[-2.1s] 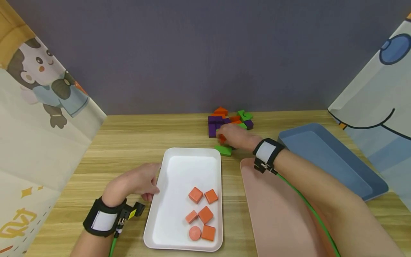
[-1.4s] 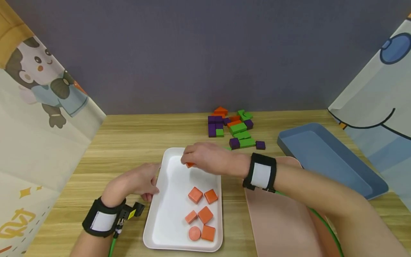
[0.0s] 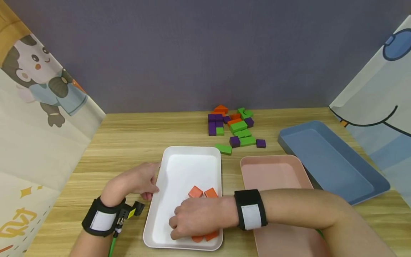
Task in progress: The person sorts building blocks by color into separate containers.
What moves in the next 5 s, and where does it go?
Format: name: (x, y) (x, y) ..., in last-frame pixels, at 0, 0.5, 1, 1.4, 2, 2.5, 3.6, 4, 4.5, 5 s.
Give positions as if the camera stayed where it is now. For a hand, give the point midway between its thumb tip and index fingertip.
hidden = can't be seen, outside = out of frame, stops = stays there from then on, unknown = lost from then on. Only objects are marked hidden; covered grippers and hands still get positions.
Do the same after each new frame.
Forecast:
orange wedge block: (235, 116) (235, 116) (235, 116) (235, 116) (234, 116) (232, 117) (219, 116) (200, 150) (201, 179) (204, 186)
right hand: (185, 236) (183, 234) (177, 180) (209, 120) (230, 117) (234, 120) (221, 116) (203, 154) (204, 185) (205, 191)

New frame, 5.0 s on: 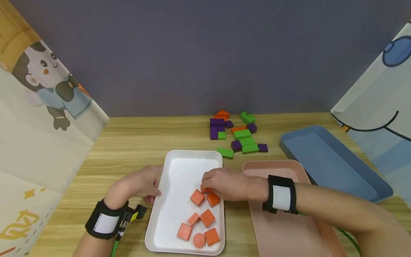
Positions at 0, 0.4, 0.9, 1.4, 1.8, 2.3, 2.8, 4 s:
orange rectangular block: (238, 128) (238, 128) (238, 128) (238, 128) (236, 128) (234, 128) (233, 128) (217, 125)
right hand: (207, 194) (207, 195) (207, 195) (206, 176) (212, 135) (226, 123) (231, 126) (217, 129)

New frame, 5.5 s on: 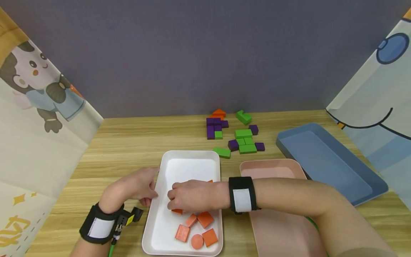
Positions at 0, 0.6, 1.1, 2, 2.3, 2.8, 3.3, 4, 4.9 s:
orange triangular block: (219, 111) (219, 111) (219, 111) (219, 111) (217, 111) (216, 114) (221, 115) (196, 123) (181, 183)
right hand: (183, 210) (182, 213) (174, 205) (207, 114) (213, 111) (219, 114) (225, 115) (195, 123) (184, 182)

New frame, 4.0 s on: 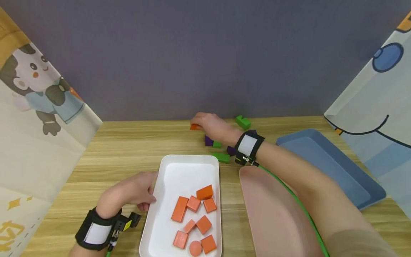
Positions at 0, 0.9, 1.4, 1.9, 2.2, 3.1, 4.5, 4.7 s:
orange triangular block: (196, 126) (180, 187) (185, 190) (185, 191) (188, 184) stops
right hand: (195, 127) (183, 186) (189, 192) (185, 192) (181, 184) (208, 119) (218, 124) (216, 122)

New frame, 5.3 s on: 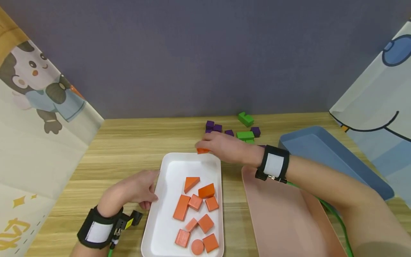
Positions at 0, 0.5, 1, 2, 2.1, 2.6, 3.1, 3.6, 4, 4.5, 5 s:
white tray: (186, 206) (186, 206) (186, 206) (186, 206) (186, 206) (186, 206) (186, 206) (186, 206) (184, 205) (178, 206) (170, 205)
pink tray: (286, 215) (286, 215) (286, 215) (286, 215) (286, 215) (286, 215) (286, 215) (286, 215) (285, 218) (279, 219) (277, 219)
orange rectangular block: (203, 150) (204, 168) (205, 171) (206, 177) (206, 177) (206, 179) (210, 179) stops
left hand: (161, 194) (161, 194) (161, 194) (161, 194) (161, 194) (162, 193) (161, 194) (162, 189) (160, 189) (153, 188) (143, 190)
right hand: (204, 151) (204, 169) (204, 171) (205, 178) (205, 178) (204, 179) (221, 170) (283, 165) (289, 170) (285, 171) (295, 182)

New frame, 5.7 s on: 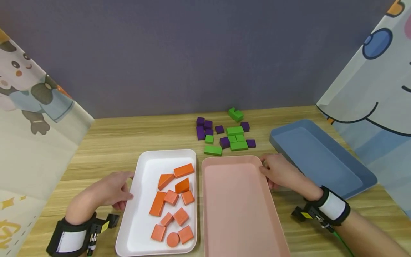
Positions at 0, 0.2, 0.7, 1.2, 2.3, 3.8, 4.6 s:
pink tray: (239, 208) (233, 208) (225, 208) stops
purple cube: (245, 126) (245, 126) (245, 126) (245, 126) (245, 126) (247, 128) (224, 174)
left hand: (135, 189) (134, 189) (136, 181) (192, 193) (191, 199) stops
right hand: (260, 166) (256, 165) (249, 164) (248, 164) (248, 114) (246, 131) (225, 175)

